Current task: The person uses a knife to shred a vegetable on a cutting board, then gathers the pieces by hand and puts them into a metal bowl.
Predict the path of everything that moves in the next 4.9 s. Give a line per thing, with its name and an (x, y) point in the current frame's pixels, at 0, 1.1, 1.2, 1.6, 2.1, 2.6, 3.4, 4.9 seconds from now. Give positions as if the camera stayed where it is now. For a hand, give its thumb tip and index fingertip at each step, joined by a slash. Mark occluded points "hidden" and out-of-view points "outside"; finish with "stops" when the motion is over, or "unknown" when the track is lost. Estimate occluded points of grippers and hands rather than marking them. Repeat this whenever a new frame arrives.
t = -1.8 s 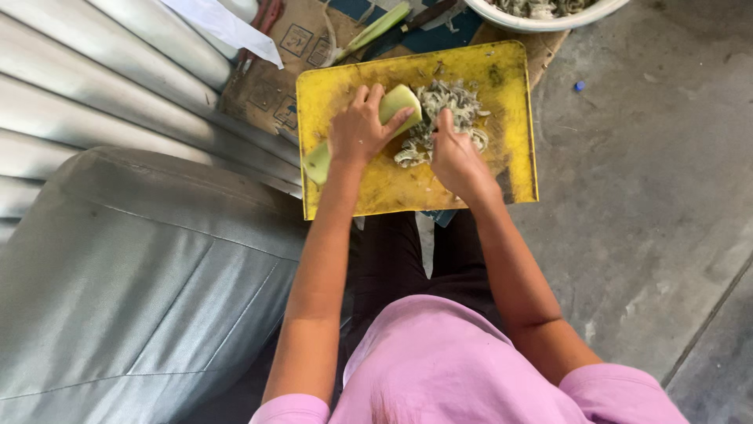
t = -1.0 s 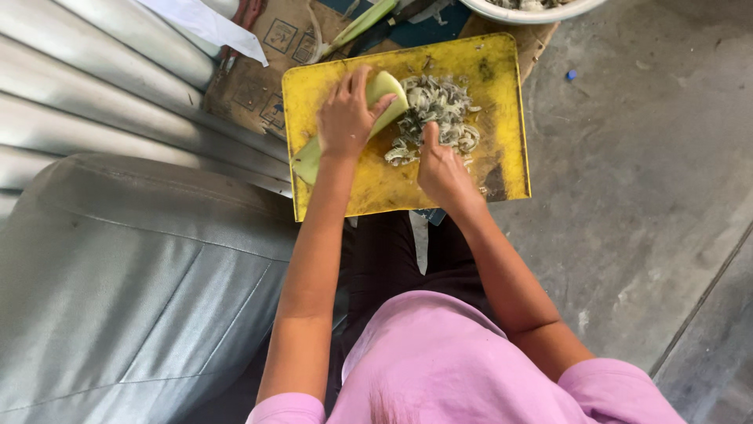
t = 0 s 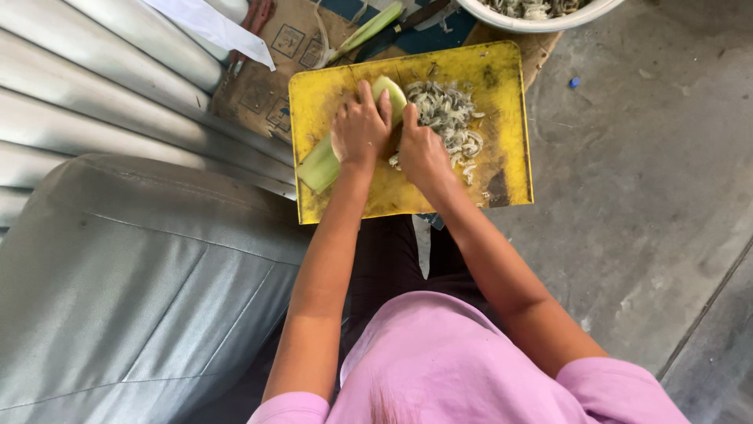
small dark-bladed knife: (407, 104) (415, 104) (420, 116) (426, 132) (437, 132) (428, 135) (424, 125) (440, 134)
left hand: (385, 92)/(363, 89) (391, 96)/(374, 96) (387, 96)/(374, 96) (388, 100)/(375, 97) (395, 103)/(378, 102) (388, 99)/(375, 97) (381, 99)/(375, 102) (378, 96)/(367, 103)
right hand: (412, 139)/(411, 117) (427, 137)/(420, 108) (429, 146)/(426, 126) (433, 168)/(431, 143) (445, 151)/(449, 136) (441, 163)/(440, 157) (436, 157)/(431, 140) (454, 160)/(453, 137)

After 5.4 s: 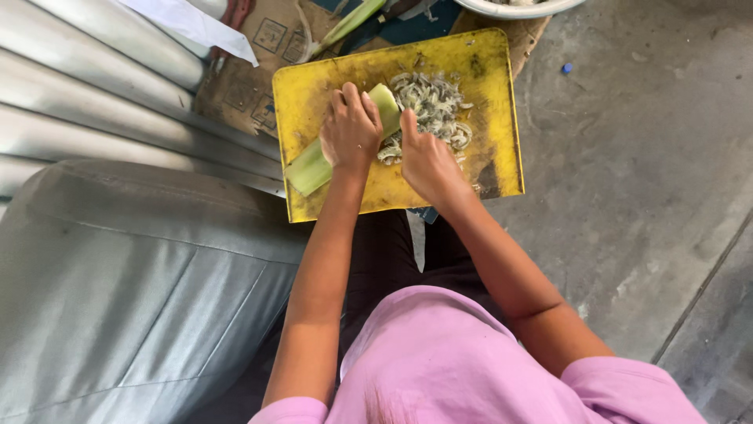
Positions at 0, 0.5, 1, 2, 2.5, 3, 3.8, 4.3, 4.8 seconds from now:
small dark-bladed knife: (401, 113) (419, 127) (405, 111) (434, 115) (417, 136) (406, 122) (418, 122) (399, 122) (390, 98)
left hand: (365, 93)/(355, 98) (363, 90)/(352, 95) (369, 94)/(356, 99) (363, 89)/(353, 99) (365, 89)/(353, 95) (365, 91)/(351, 96) (375, 110)/(340, 86) (377, 104)/(340, 85) (370, 102)/(337, 95)
right hand: (419, 149)/(412, 125) (434, 156)/(434, 127) (419, 143)/(410, 127) (440, 129)/(445, 118) (432, 162)/(428, 145) (415, 151)/(412, 131) (435, 142)/(431, 135) (406, 155)/(404, 133) (413, 132)/(407, 93)

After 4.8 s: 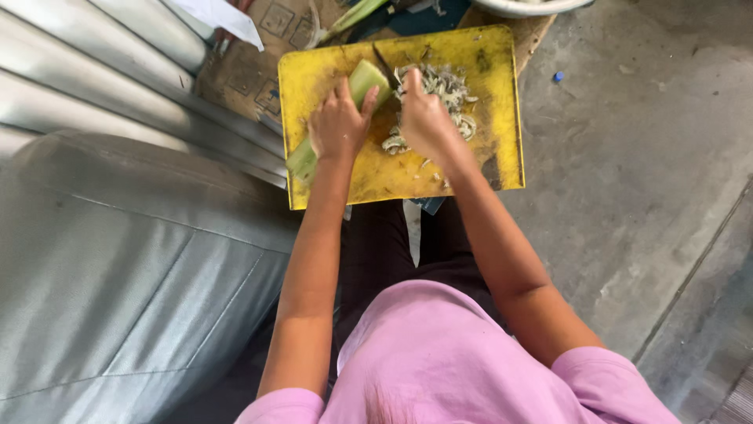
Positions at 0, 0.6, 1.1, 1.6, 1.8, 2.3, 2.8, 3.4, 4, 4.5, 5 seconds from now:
small dark-bladed knife: (397, 85) (411, 118) (396, 96) (411, 112) (407, 115) (389, 82) (406, 111) (392, 87) (406, 113) (411, 104) (400, 107)
left hand: (376, 88)/(343, 81) (368, 83)/(354, 93) (361, 79)/(354, 91) (360, 73)/(354, 95) (360, 72)/(355, 95) (359, 74)/(354, 92) (356, 69)/(354, 97) (360, 74)/(354, 96) (360, 77)/(357, 100) (358, 71)/(355, 97) (359, 75)/(349, 82)
right hand: (418, 120)/(414, 81) (425, 145)/(421, 141) (405, 126)/(403, 105) (424, 131)/(425, 130) (417, 149)/(415, 128) (396, 114)/(393, 91) (411, 138)/(417, 130) (406, 125)/(400, 100) (414, 144)/(412, 130) (422, 119)/(425, 116) (404, 138)/(406, 115)

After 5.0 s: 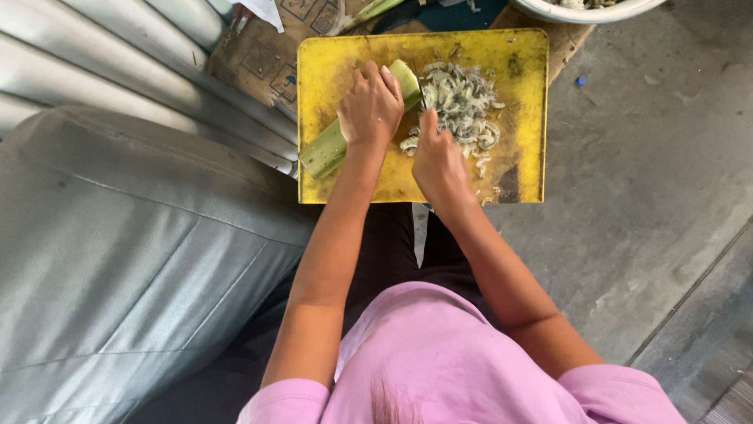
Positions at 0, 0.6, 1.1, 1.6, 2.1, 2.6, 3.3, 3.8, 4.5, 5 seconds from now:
small dark-bladed knife: (425, 108) (437, 114) (419, 88) (434, 121) (415, 86) (437, 113) (415, 76) (428, 120) (430, 101) (424, 115)
left hand: (385, 69)/(372, 75) (375, 64)/(371, 78) (380, 71)/(370, 77) (371, 59)/(366, 77) (370, 63)/(366, 78) (390, 66)/(370, 67) (390, 66)/(369, 69) (383, 67)/(365, 74) (396, 72)/(362, 60) (387, 66)/(369, 65)
right hand: (426, 142)/(430, 117) (458, 134)/(457, 128) (419, 125)/(421, 104) (443, 142)/(443, 140) (414, 128)/(418, 104) (446, 138)/(451, 128) (415, 112)/(418, 92) (432, 145)/(434, 134) (440, 121)/(443, 118) (430, 155)/(430, 135)

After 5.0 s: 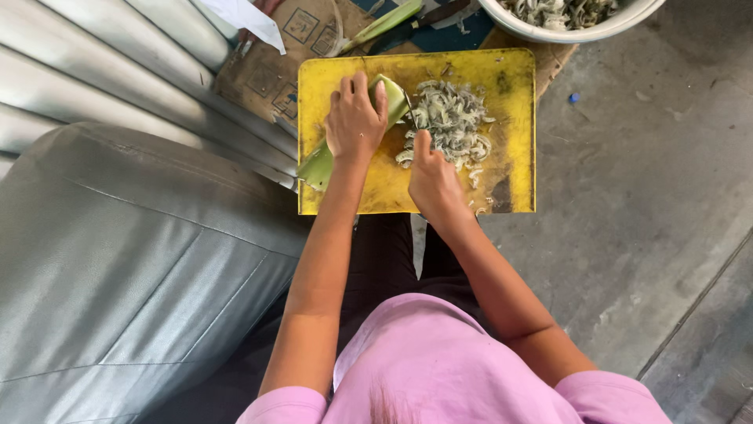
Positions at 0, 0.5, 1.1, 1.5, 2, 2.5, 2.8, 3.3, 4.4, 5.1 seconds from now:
small dark-bladed knife: (416, 127) (407, 94) (426, 125) (416, 131) (426, 117) (417, 115) (411, 98) (423, 133) (415, 125) (425, 112)
left hand: (381, 83)/(364, 83) (392, 91)/(366, 92) (375, 85)/(355, 84) (374, 87)/(358, 88) (387, 94)/(365, 94) (388, 91)/(371, 96) (387, 93)/(369, 91) (384, 91)/(361, 93) (369, 99)/(353, 90) (391, 114)/(350, 95)
right hand: (423, 165)/(422, 145) (410, 126)/(412, 102) (430, 151)/(435, 141) (418, 169)/(420, 147) (431, 135)/(433, 128) (428, 144)/(423, 120) (431, 129)/(417, 112) (429, 156)/(430, 149) (418, 164)/(420, 136) (432, 132)/(439, 117)

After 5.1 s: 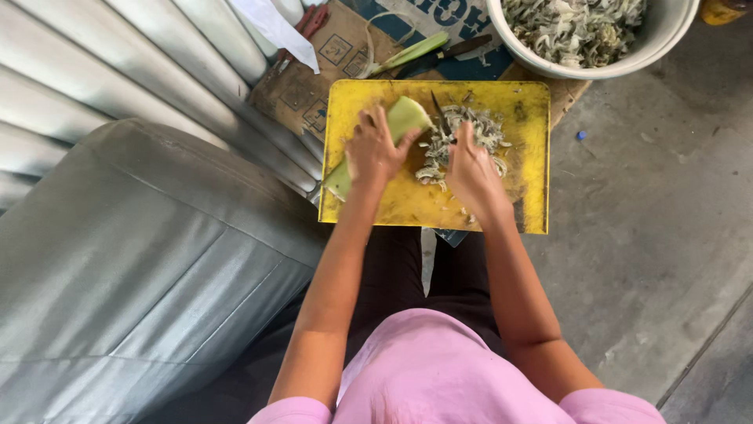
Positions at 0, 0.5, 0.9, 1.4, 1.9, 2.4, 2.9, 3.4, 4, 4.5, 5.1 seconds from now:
small dark-bladed knife: (448, 131) (429, 139) (427, 111) (446, 135) (429, 129) (439, 131) (445, 146) (434, 128) (452, 151) (439, 137) (450, 136)
left hand: (414, 133)/(376, 113) (409, 123)/(380, 112) (414, 127)/(382, 112) (396, 120)/(385, 112) (392, 112)/(379, 107) (434, 142)/(395, 102) (420, 140)/(397, 110) (419, 152)/(402, 114) (415, 126)/(397, 105) (423, 123)/(395, 104) (411, 114)/(393, 120)
right hand: (454, 149)/(460, 137) (427, 173)/(431, 156) (431, 146)/(430, 127) (453, 155)/(460, 146) (426, 158)/(429, 141) (448, 156)/(450, 139) (453, 176)/(454, 163) (448, 156)/(443, 146) (452, 162)/(455, 157) (441, 169)/(443, 149) (460, 158)/(462, 149)

